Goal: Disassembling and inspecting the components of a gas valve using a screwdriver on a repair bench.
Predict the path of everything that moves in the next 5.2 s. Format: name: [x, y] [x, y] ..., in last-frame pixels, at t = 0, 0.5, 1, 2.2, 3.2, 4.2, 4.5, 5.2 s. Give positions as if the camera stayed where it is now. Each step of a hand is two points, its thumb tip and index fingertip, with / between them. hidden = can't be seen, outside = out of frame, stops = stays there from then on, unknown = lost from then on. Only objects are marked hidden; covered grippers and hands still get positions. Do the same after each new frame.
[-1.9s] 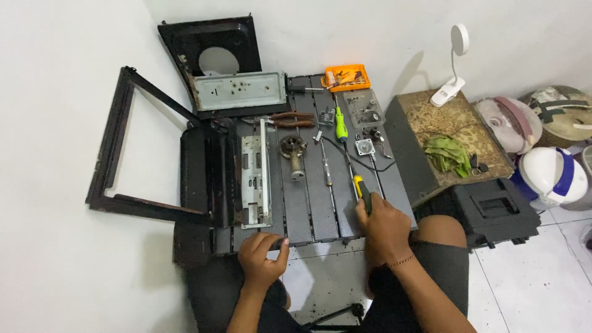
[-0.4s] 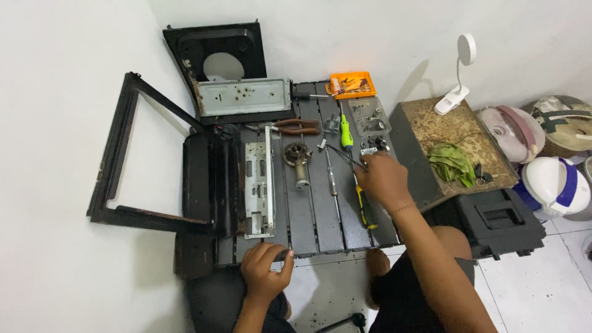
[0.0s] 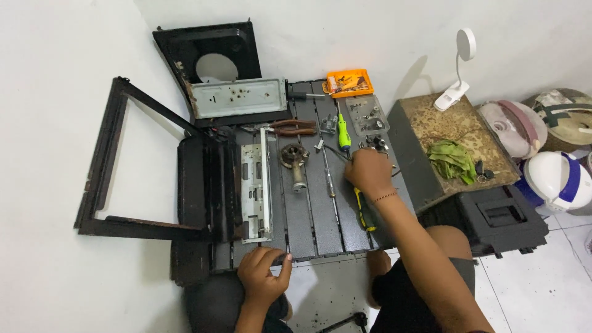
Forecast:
bent metal gas pipe: [344, 158] [344, 158] [358, 167] stops
grey metal valve body: [328, 124] [328, 124] [328, 124] [331, 125] [342, 181] [327, 205] stops
left hand: [288, 253]/[285, 253] [290, 253]/[285, 252] [289, 253]/[284, 254] [346, 217]/[345, 210] [322, 190]/[317, 168] [335, 223]/[317, 186] [333, 219]/[324, 192] [331, 218]/[321, 192]
right hand: [352, 164]/[360, 174] [349, 164]/[353, 170] [387, 157]/[382, 156] [341, 131]/[344, 117] [358, 182]/[352, 181] [342, 204]/[338, 199] [343, 208]/[340, 204] [338, 212]/[339, 196]

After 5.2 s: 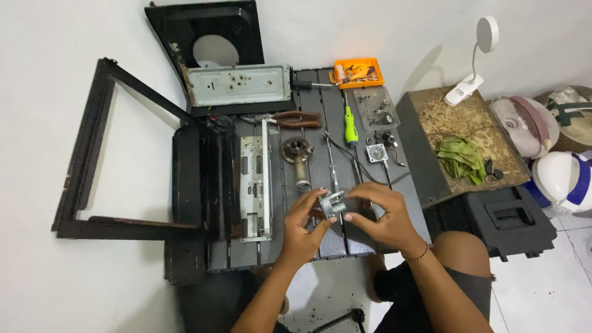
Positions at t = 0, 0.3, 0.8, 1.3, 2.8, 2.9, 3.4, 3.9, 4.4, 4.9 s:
grey metal valve body: [332, 203] [329, 205] [334, 209] [334, 208] [328, 212] [328, 213] [324, 206] [322, 203] stops
left hand: [333, 218]/[323, 190] [343, 231]/[319, 183] [340, 225]/[331, 201] [335, 220]/[331, 196] [319, 219]/[328, 190] [320, 220]/[328, 191] [325, 221]/[320, 191] [325, 218]/[319, 192] [308, 202]/[322, 189] [309, 205]/[320, 190]
right hand: [341, 213]/[343, 196] [341, 211]/[341, 203] [344, 213]/[342, 204] [344, 214]/[342, 208] [342, 214]/[340, 211] [342, 214]/[340, 211] [339, 214]/[336, 208] [392, 175]/[393, 166] [370, 184]/[369, 180] [403, 166]/[402, 161]

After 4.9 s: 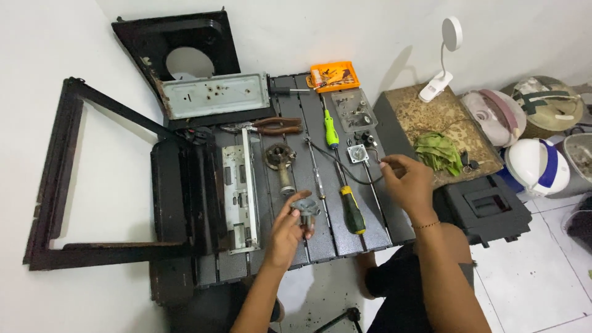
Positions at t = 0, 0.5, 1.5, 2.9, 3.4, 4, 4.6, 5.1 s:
left hand: [296, 213]/[306, 196] [298, 215]/[308, 195] [299, 215]/[311, 195] [293, 209]/[304, 191] [299, 211]/[301, 189] stops
right hand: [385, 166]/[383, 161] [366, 172]/[371, 168] [362, 179]/[367, 179] [377, 166]/[374, 164] [331, 213]/[331, 205] [327, 207]/[322, 202] [322, 206]/[321, 203] [320, 209]/[321, 202]

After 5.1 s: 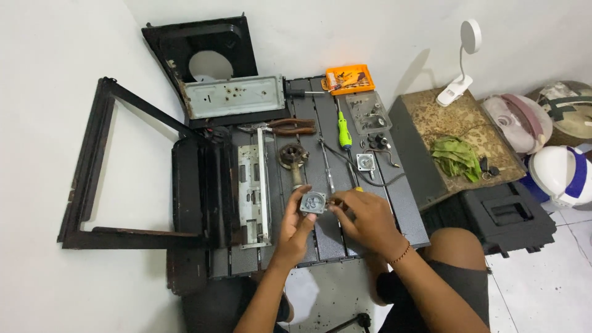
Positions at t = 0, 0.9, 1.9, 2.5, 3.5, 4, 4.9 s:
grey metal valve body: [314, 203] [314, 204] [317, 206] [317, 207] [319, 208] [320, 209] [325, 207]
left hand: [314, 216]/[309, 188] [316, 219]/[309, 190] [321, 222]/[314, 193] [323, 224]/[315, 195] [323, 225]/[317, 195] [325, 226]/[320, 198] [333, 231]/[316, 191]

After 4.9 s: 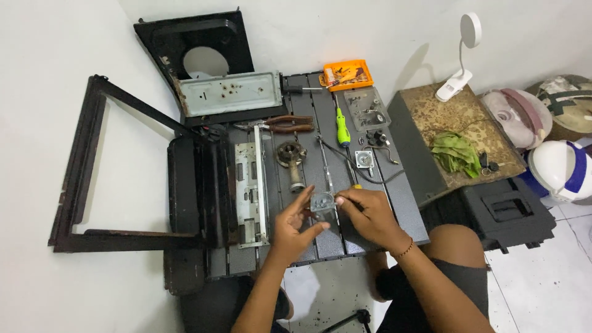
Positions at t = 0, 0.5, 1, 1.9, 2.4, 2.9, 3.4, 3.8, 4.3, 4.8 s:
grey metal valve body: [323, 205] [324, 205] [318, 205] [324, 207] [328, 214] [327, 207] [337, 203] [331, 207] stops
left hand: [331, 229]/[314, 189] [331, 227]/[316, 190] [330, 223]/[305, 194] [331, 224]/[313, 191] [325, 218]/[326, 203] [320, 219]/[319, 196] [323, 219]/[311, 185] [321, 212]/[318, 204] [314, 210]/[315, 204] [310, 210]/[320, 201]
right hand: [338, 199]/[332, 201] [338, 200]/[332, 204] [336, 208]/[324, 197] [332, 206]/[324, 198] [336, 206]/[325, 205] [337, 203]/[330, 197] [345, 195]/[336, 189] [335, 205]/[326, 204] [335, 205]/[324, 206] [341, 201]/[333, 197]

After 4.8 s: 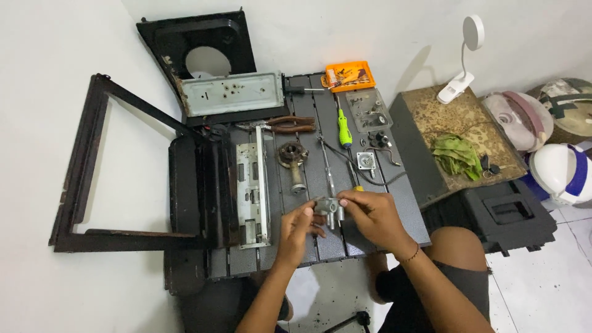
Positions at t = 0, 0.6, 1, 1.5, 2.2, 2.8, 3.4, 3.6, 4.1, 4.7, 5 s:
grey metal valve body: [328, 208] [318, 208] [317, 207] [324, 210] [323, 206] [317, 201] stops
left hand: [311, 210]/[320, 201] [312, 219]/[318, 194] [313, 220]/[314, 189] [324, 225]/[316, 196] [328, 224]/[310, 191] [323, 221]/[306, 186] [312, 213]/[313, 192] [308, 211]/[311, 191] stops
right hand: [341, 202]/[333, 197] [325, 222]/[324, 199] [324, 227]/[326, 201] [333, 215]/[333, 198] [334, 213]/[334, 195] [326, 213]/[328, 195] [386, 108]/[384, 107] [382, 102]/[379, 96] [375, 102]/[373, 101] [378, 100]/[375, 103] [379, 98]/[377, 103]

